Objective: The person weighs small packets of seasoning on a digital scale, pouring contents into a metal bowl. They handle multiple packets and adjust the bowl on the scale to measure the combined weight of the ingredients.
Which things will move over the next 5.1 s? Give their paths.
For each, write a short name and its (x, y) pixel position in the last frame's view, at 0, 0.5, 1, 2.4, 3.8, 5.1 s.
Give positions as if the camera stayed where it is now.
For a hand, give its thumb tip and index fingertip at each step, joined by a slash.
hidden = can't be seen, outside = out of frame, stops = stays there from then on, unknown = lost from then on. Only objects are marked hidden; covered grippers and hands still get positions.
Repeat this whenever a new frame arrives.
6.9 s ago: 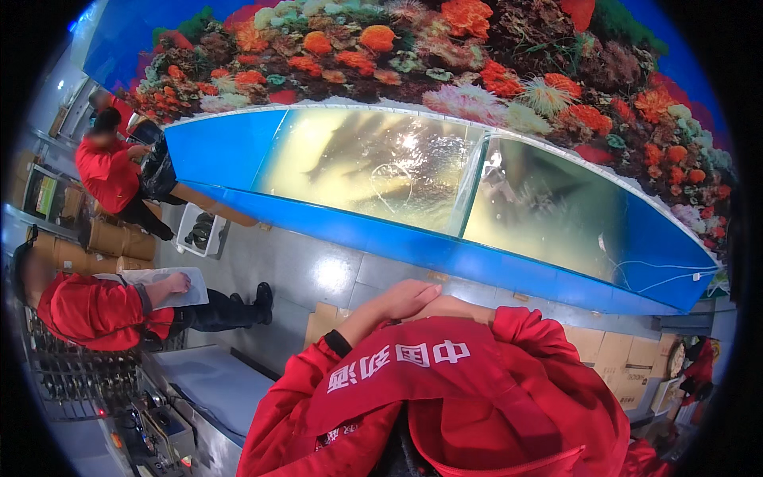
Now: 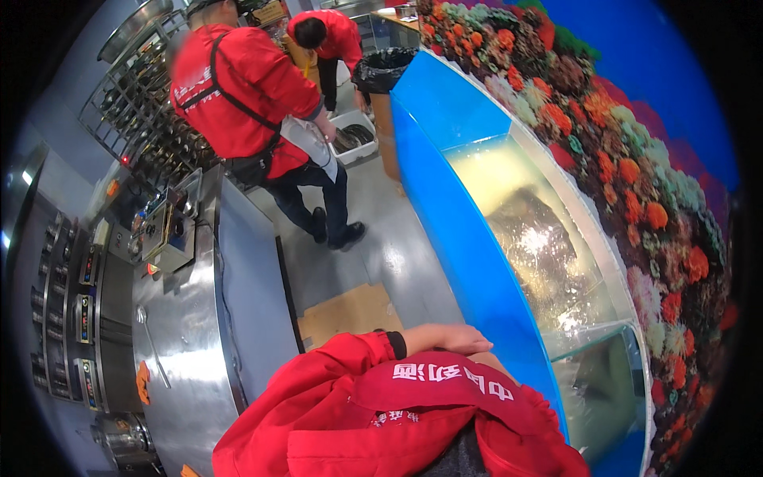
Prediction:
left hand: (491, 345)/(475, 352) (440, 308)/(435, 318) (371, 268)/(378, 276) (292, 127)/(296, 127) (328, 42)/(329, 42) (403, 28)/(406, 28)

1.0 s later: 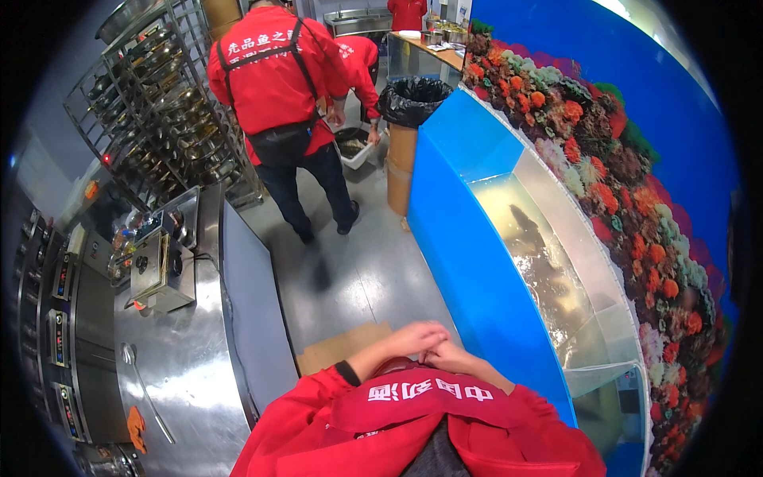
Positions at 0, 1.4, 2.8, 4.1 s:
left hand: (443, 339)/(445, 344) (326, 158)/(330, 159) (352, 59)/(352, 60) (429, 56)/(432, 57)

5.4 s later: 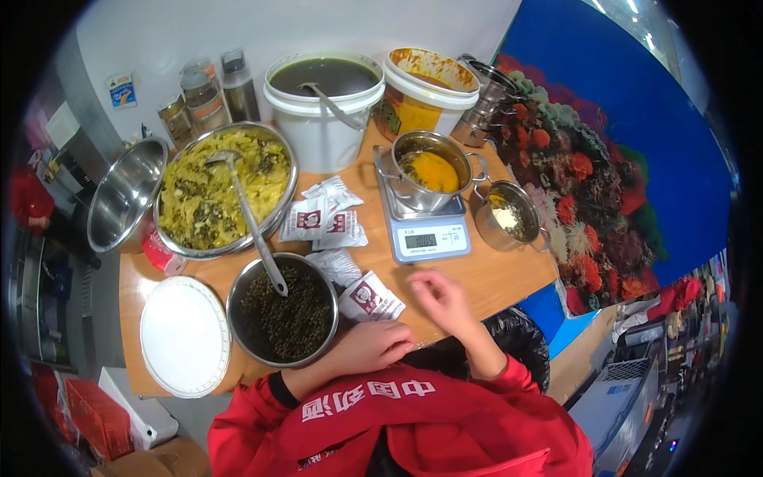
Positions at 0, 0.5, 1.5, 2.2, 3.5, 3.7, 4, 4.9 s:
white seasoning packet with red portrait logo: (371, 301) (371, 301) (373, 308) (392, 299) stops
left hand: (407, 347)/(409, 344) (392, 343)/(404, 344) (394, 355)/(393, 356) (386, 354)/(388, 355) (385, 353)/(386, 354) (387, 354)/(386, 354) (393, 354)/(390, 356) (397, 346)/(393, 349)
right hand: (415, 283)/(411, 278) (481, 258)/(485, 239) (385, 293)/(387, 290) (472, 258)/(470, 245) (468, 254)/(466, 243) (465, 257)/(461, 245) (464, 253)/(460, 242) (289, 340)/(278, 331)

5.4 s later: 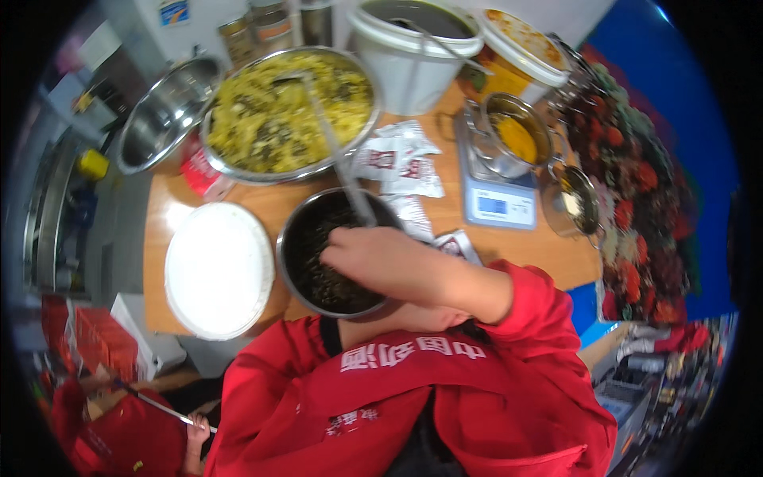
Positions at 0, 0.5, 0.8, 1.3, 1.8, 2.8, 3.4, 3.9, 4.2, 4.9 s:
left hand: (459, 317)/(455, 319) (486, 309)/(488, 312) (474, 341)/(479, 344) (188, 434)/(187, 430) outside (355, 448)/(351, 442) (359, 457)/(353, 452) (356, 457)/(350, 453) outside outside
right hand: (351, 272)/(339, 266) (384, 262)/(350, 243) (385, 248)/(374, 234) (398, 225)/(380, 225) (401, 274)/(401, 274) (331, 390)/(331, 398) (307, 416)/(316, 421) (301, 402)/(305, 405) (302, 435)/(307, 437) outside

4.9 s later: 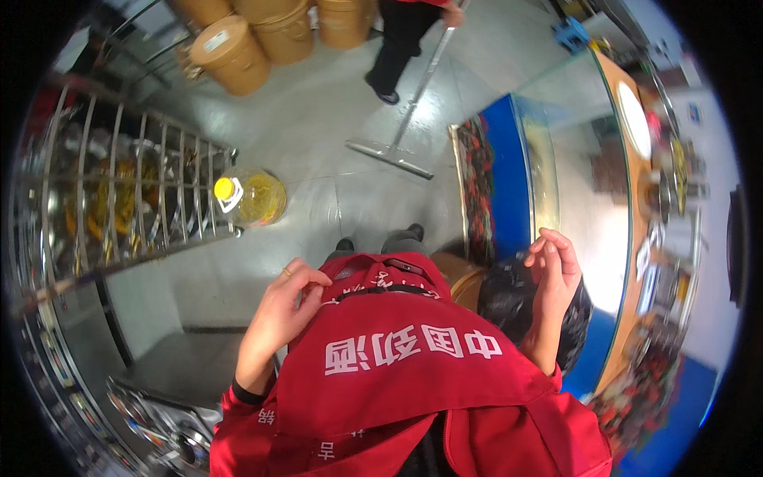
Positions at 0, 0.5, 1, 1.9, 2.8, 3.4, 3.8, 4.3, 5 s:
left hand: (321, 290)/(325, 282) (339, 359)/(349, 357) (322, 430)/(330, 429) (307, 421)/(310, 424) (297, 423)/(304, 422) (274, 393)/(284, 397) (275, 372)/(282, 367) (331, 335)/(346, 341) (436, 276)/(448, 277)
right hand: (549, 241)/(542, 228) (469, 408)/(469, 399) (398, 467)/(398, 460) outside outside (391, 472)/outside (401, 455)/(392, 461) (465, 418)/(458, 427) (526, 366)/(523, 374)

